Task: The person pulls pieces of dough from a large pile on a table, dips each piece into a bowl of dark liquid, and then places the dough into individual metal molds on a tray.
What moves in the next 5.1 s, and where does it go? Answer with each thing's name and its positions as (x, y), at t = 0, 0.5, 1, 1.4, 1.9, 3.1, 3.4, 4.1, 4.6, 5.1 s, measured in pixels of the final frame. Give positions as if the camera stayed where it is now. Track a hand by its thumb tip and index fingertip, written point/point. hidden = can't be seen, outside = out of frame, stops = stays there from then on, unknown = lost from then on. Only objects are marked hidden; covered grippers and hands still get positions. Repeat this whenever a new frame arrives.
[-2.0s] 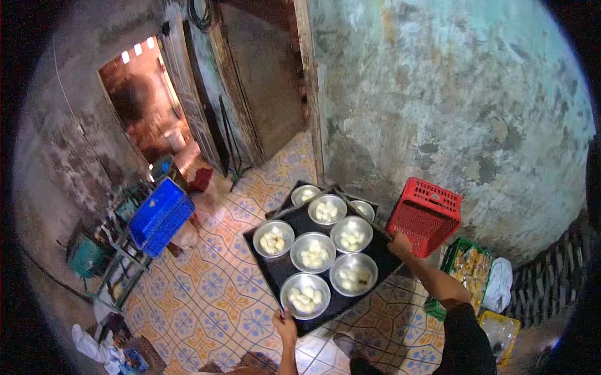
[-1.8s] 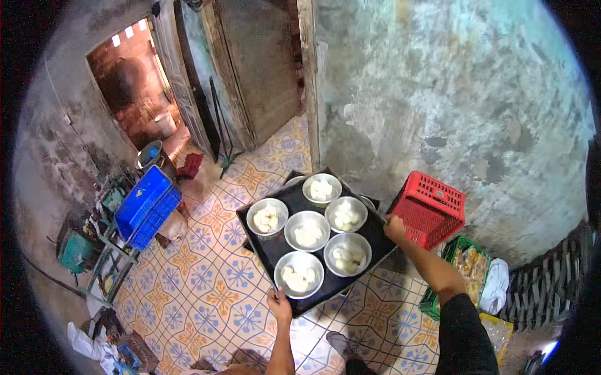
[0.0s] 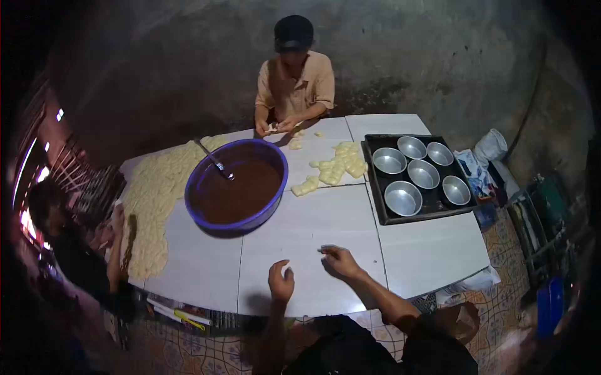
filled dough piece: hidden (310, 191) (303, 210) (289, 249) (268, 262) (280, 258) (292, 223) (290, 250) (301, 274) (305, 263)
small dough piece: hidden hidden (351, 222) (334, 241) stops
small dough piece: hidden hidden hidden (310, 256) (349, 252) stops
left hand: (290, 269)/(288, 262) (318, 199)/(302, 183) (299, 205)/(306, 207) (291, 241)/(296, 237) (280, 272)/(273, 251) (283, 257)/(284, 255) (243, 219)/(284, 212) (254, 223)/(287, 233) (299, 270)/(300, 266) (299, 283)/(294, 264)
right hand: (329, 257)/(326, 250) (324, 187)/(318, 176) (359, 214)/(345, 212) (304, 261)/(310, 247) (328, 274)/(328, 259) (279, 248)/(273, 244) (298, 252)/(297, 231) (298, 246)/(290, 246) (304, 267)/(302, 261) (300, 282)/(298, 270)

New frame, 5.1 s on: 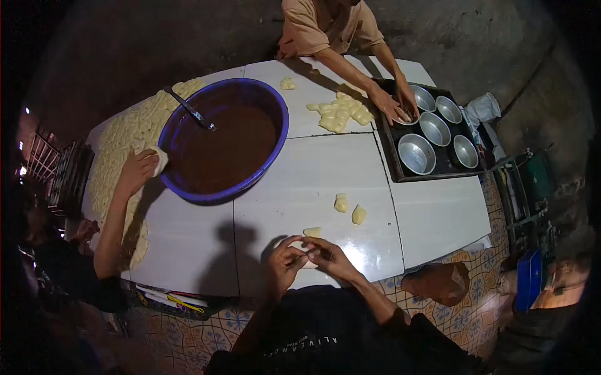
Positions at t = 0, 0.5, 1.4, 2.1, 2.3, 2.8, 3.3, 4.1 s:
filled dough piece: (312, 232) (300, 251) (295, 250) stops
filled dough piece: hidden hidden (290, 213) (283, 197) (280, 207) (298, 244) (299, 265) (299, 246)
left hand: (307, 257)/(298, 235) (295, 266)/(296, 245) (236, 221)/(289, 203) (238, 177)/(272, 184) (260, 201)/(275, 204) (295, 239)/(297, 241) (296, 257)/(288, 239) (278, 250)/(274, 242)
right hand: (308, 256)/(303, 240) (315, 244)/(303, 232) (285, 243)/(279, 211) (297, 207)/(286, 205) (295, 221)/(292, 210) (297, 248)/(293, 236) (301, 262)/(294, 239) (332, 216)/(330, 207)

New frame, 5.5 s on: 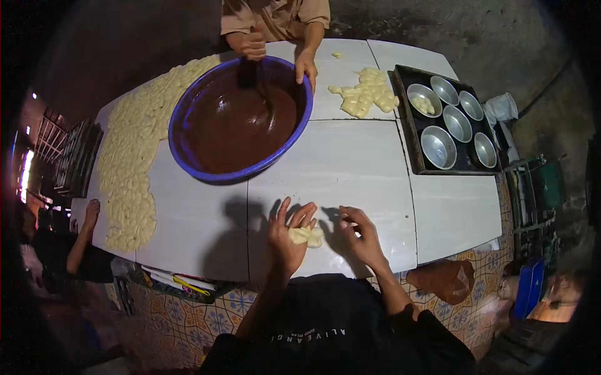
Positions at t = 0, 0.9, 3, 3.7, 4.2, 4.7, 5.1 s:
small dough piece: (299, 235) hidden hidden (349, 219) stops
small dough piece: (315, 237) hidden hidden (362, 215) stops
large clump of dough pieces: hidden (149, 217) (149, 206) (165, 237) (251, 255) (400, 226) (397, 228)
left hand: (275, 211)/(293, 196) (143, 242)/(140, 245) (148, 226)/(150, 231) (159, 249)/(161, 241) (239, 267)/(236, 246) (380, 236)/(375, 217) (305, 250)/(309, 245)
right hand: (341, 224)/(340, 208) (222, 240)/(219, 230) (143, 205)/(147, 206) (160, 221)/(161, 224) (273, 240)/(272, 222) (423, 213)/(425, 206) (440, 225)/(446, 228)

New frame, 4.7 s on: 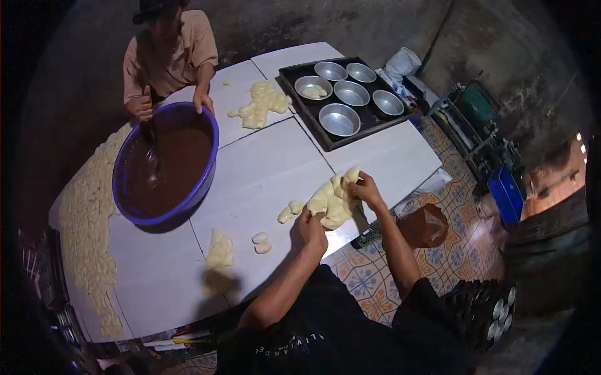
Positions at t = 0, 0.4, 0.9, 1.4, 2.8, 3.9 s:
left hand: (320, 216)/(307, 202) (259, 253)/(260, 248) (226, 255)/(211, 245) (221, 262)/(214, 254) (235, 248)/(239, 245) (316, 211)/(312, 193)
right hand: (349, 179)/(349, 173) (373, 184)/(381, 183) (230, 236)/(218, 228) (223, 250)/(219, 244) (282, 228)/(272, 214) (336, 187)/(334, 181)

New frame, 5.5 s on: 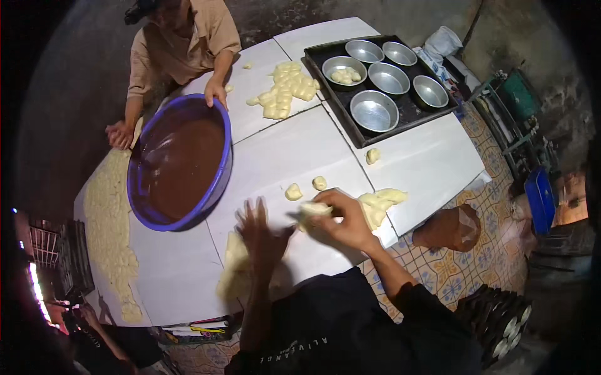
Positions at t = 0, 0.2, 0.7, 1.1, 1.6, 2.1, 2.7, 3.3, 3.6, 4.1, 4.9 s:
large clump of dough pieces: (376, 206) (376, 206) (376, 206) (376, 206) (370, 216) (356, 206) (350, 215) (331, 205) (318, 207) (285, 194) (327, 219)
left hand: (289, 227)/(255, 198) (306, 222)/(306, 222) (265, 221)/(278, 215) (267, 206)/(246, 185) (362, 208)/(370, 190) (354, 189)/(357, 186) (349, 208)/(346, 198) (304, 183)/(312, 183) (282, 181)/(293, 177) (294, 203)/(286, 190) (323, 214)/(313, 207)
right hand: (322, 209)/(325, 202) (323, 195)/(325, 182) (296, 234)/(295, 213) (350, 187)/(352, 167) (383, 201)/(384, 196) (358, 207)/(362, 186) (355, 195)/(355, 184) (388, 194)/(393, 175) (341, 215)/(340, 204) (403, 190)/(400, 187) (335, 228)/(339, 200)

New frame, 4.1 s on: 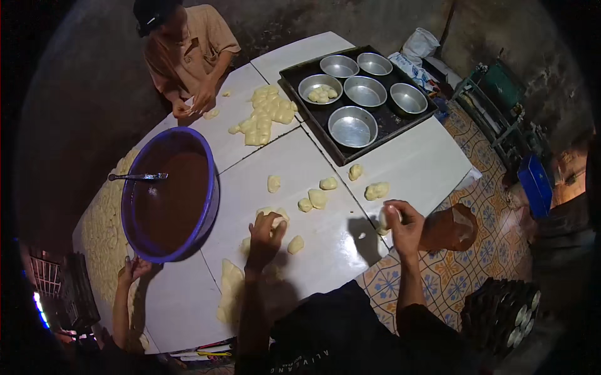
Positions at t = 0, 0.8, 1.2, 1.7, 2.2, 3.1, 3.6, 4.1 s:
large clump of dough pieces: (274, 220) (315, 241) (244, 244) (259, 252) (275, 258) (313, 262) (242, 254) hidden
left hand: (285, 227)/(277, 215) (314, 236)/(303, 230) (243, 235)/(242, 233) (242, 249)/(256, 232) (230, 249)/(242, 234) (318, 267)/(307, 252) (248, 251)/(258, 242) (263, 251)/(271, 233)
right hand: (389, 205)/(386, 202) (326, 248)/(328, 220) (367, 220)/(366, 212) (316, 244)/(313, 226) (319, 250)/(315, 243) (346, 244)/(338, 226) (329, 230)/(326, 213) (319, 244)/(319, 227)

